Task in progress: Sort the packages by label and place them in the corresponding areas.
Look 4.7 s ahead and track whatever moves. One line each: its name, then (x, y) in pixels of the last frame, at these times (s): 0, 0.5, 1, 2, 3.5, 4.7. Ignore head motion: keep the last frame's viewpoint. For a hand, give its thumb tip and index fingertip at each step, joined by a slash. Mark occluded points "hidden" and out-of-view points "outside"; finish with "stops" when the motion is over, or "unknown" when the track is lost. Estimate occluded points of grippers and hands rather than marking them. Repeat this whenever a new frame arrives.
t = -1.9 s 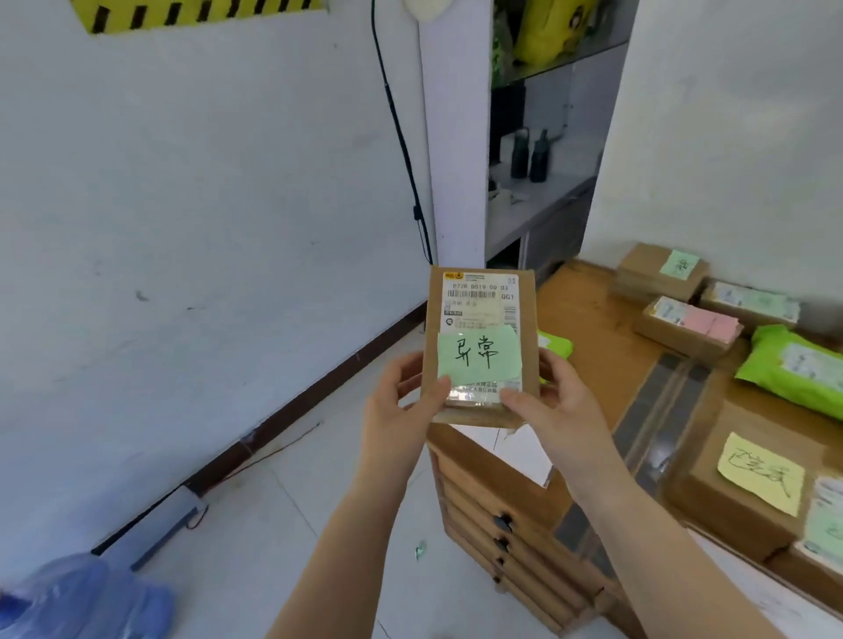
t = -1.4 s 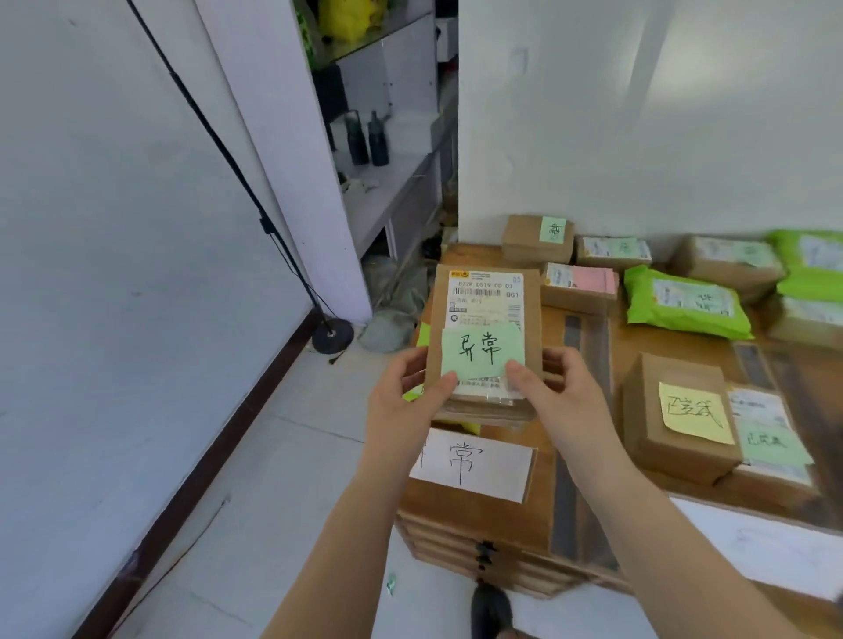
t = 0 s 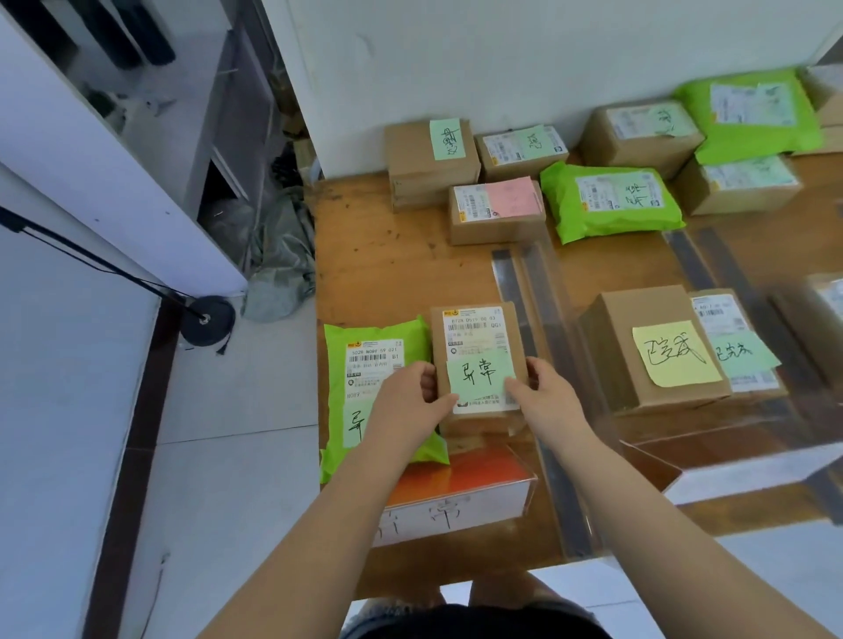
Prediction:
cardboard box with pink 待处理 note: (497, 209) (497, 209) (495, 209) (508, 142) outside outside
left hand: (457, 394)/(443, 376) (452, 224)/(436, 200) (463, 220)/(440, 206) (424, 138)/(404, 110) outside outside
right hand: (508, 377)/(509, 362) (548, 191)/(554, 174) (524, 199)/(535, 186) (561, 137)/(582, 102) outside outside

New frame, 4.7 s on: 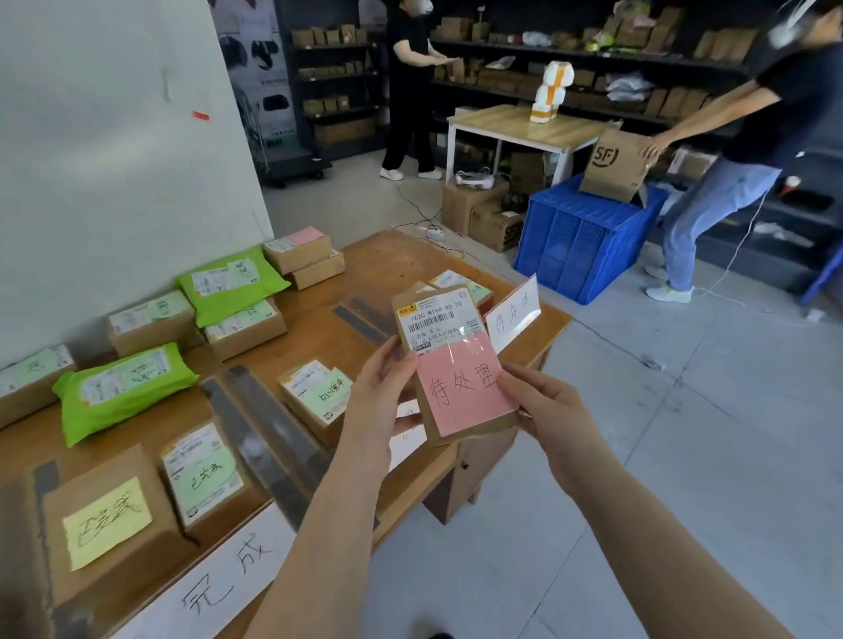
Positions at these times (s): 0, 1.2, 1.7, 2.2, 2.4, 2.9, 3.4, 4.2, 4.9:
cardboard box with pink 待处理 note: (454, 362) (521, 233) (498, 244) (482, 273) (481, 282) stops
cardboard box with pink 待处理 note: (298, 248) (298, 248) (298, 248) (298, 248) (298, 248) (298, 248) (298, 248) (298, 249) (350, 231)
small cardboard box with green 异常 note: (316, 271) (316, 271) (316, 271) (316, 271) (316, 271) (316, 271) (316, 271) (321, 273) (339, 267)
left hand: (422, 347)/(404, 332) (515, 215)/(496, 215) (491, 230)/(484, 229) (477, 263)/(477, 261) (478, 272)/(475, 274) (449, 255)/(431, 252) (360, 235)/(334, 227) (305, 265)/(285, 271) (357, 257)/(328, 256)
right hand: (497, 366)/(491, 363) (553, 222)/(554, 214) (520, 229)/(510, 227) (496, 259)/(489, 262) (496, 272)/(488, 273) (466, 247)/(454, 237) (389, 218)/(375, 208) (307, 240)/(309, 239) (360, 230)/(359, 240)

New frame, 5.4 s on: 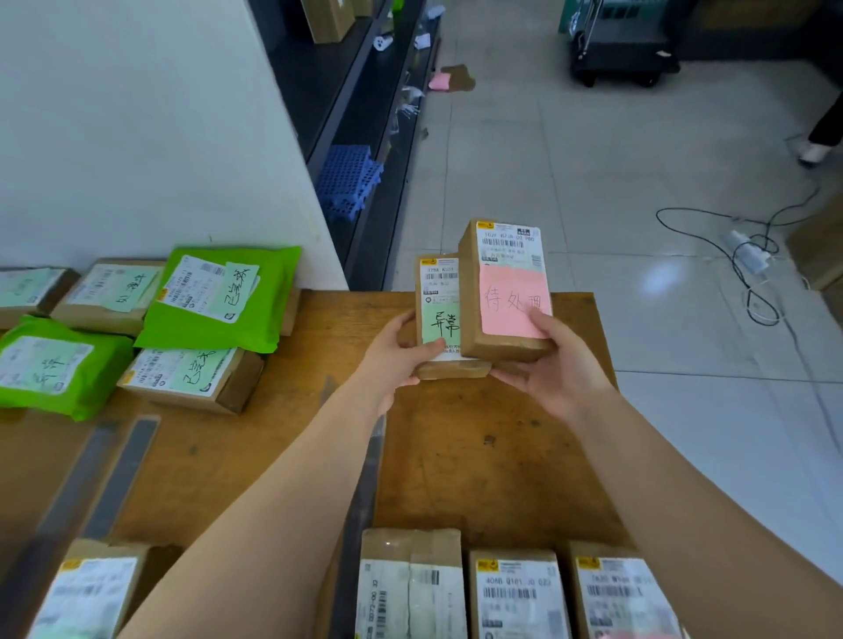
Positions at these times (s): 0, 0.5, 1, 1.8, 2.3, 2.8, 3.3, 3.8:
cardboard box with pink 待处理 note: (507, 290) (600, 368) (583, 537) (432, 435) (417, 479) (422, 496) (422, 496) hidden
small cardboard box with green 异常 note: (447, 318) (408, 438) outside (283, 441) (249, 479) outside hidden hidden
left hand: (449, 343)/(417, 312) (417, 552)/(340, 436) outside (271, 509)/(228, 443) (239, 559)/(190, 481) outside unknown
right hand: (520, 314)/(512, 312) (665, 462)/(593, 405) (639, 632)/(599, 574) (447, 460)/(457, 462) (413, 479)/(441, 428) outside unknown

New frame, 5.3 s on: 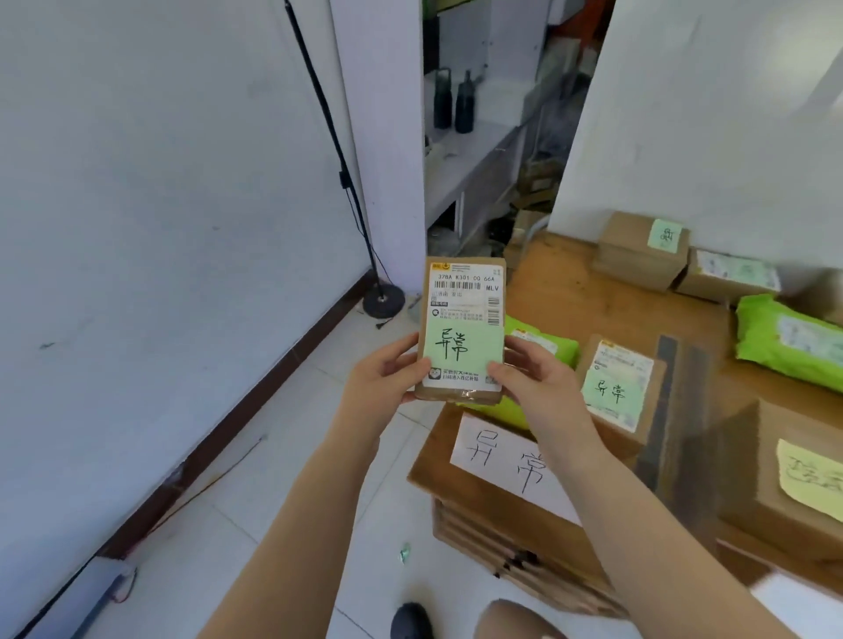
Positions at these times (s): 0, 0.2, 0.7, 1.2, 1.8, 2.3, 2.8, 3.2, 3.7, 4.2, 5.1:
small cardboard box with green 异常 note: (462, 329) (485, 304) (553, 271) (552, 286) (546, 302) stops
plain cardboard box with green 处理中 note: (641, 249) (641, 249) (641, 249) (641, 249) (641, 249) (642, 249) (660, 231) (669, 205) (613, 298) (596, 437) outside
left hand: (428, 359)/(425, 329) (448, 332)/(449, 303) (523, 282)/(529, 261) (529, 292)/(532, 282) (573, 257)/(566, 242) (627, 245)/(609, 232) (644, 226)/(622, 213) (638, 195)/(630, 177) (585, 239)/(587, 219) (559, 424)/(564, 351) outside
right hand: (488, 362)/(497, 333) (503, 339)/(514, 312) (565, 296)/(572, 281) (556, 302)/(559, 299) (621, 273)/(642, 270) (721, 263)/(750, 259) (695, 229)/(711, 222) (717, 206)/(737, 205) (668, 307)/(660, 298) (641, 487)/(651, 468) outside

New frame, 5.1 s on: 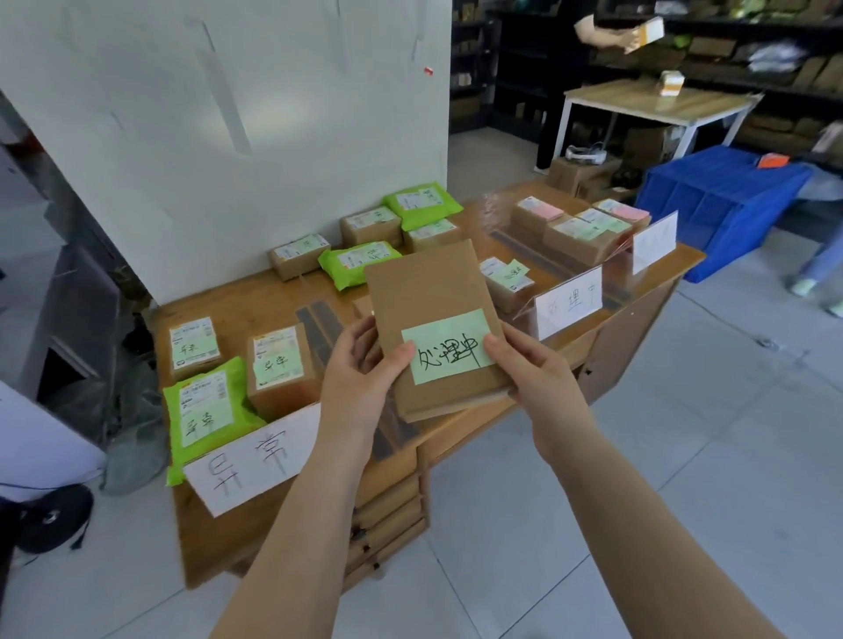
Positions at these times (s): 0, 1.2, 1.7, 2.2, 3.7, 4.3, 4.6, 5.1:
plain cardboard box with green 处理中 note: (437, 329) (562, 214) (551, 204) (547, 222) (525, 270) stops
green mailer bag with 已完成 note: (423, 204) (423, 204) (423, 204) (423, 204) (423, 204) (420, 209) (426, 208) (466, 174)
left hand: (412, 346)/(381, 314) (560, 213)/(537, 195) (554, 198)/(532, 187) (558, 211)/(531, 207) (460, 209)/(441, 199) (416, 216)/(401, 211) (424, 219)/(411, 216) (480, 184)/(467, 186)
right hand: (484, 333)/(484, 314) (596, 202)/(590, 199) (583, 192)/(576, 191) (573, 203)/(564, 207) (489, 198)/(480, 188) (436, 203)/(441, 196) (441, 201)/(446, 198) (493, 175)/(492, 169)

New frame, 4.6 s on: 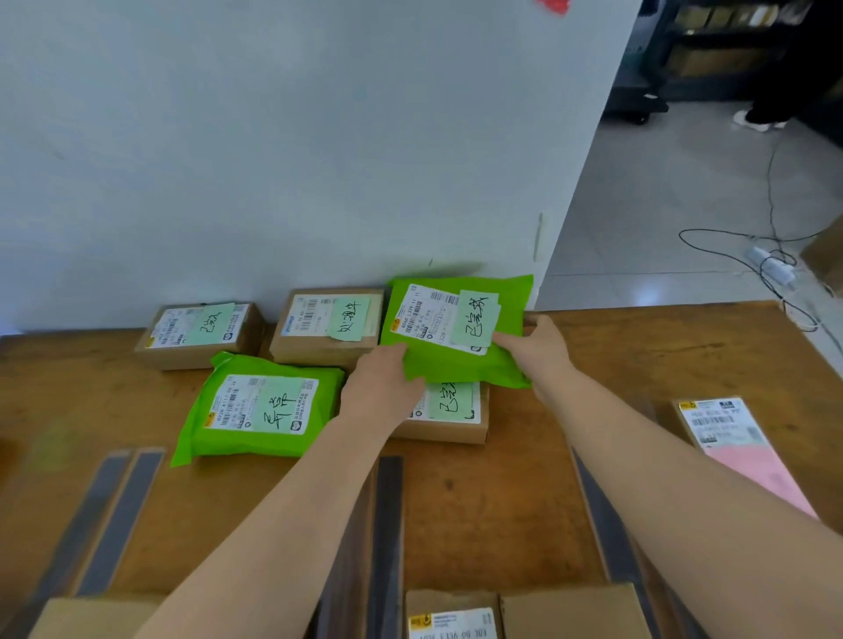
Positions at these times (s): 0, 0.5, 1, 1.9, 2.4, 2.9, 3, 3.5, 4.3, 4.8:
green mailer bag with 已完成 note: (458, 328) (499, 404) outside hidden hidden outside outside (131, 473) (187, 502) (180, 509)
left hand: (419, 372)/(406, 346) (492, 494)/(460, 456) outside unknown
right hand: (490, 334)/(516, 320) (568, 473)/(596, 414) outside unknown

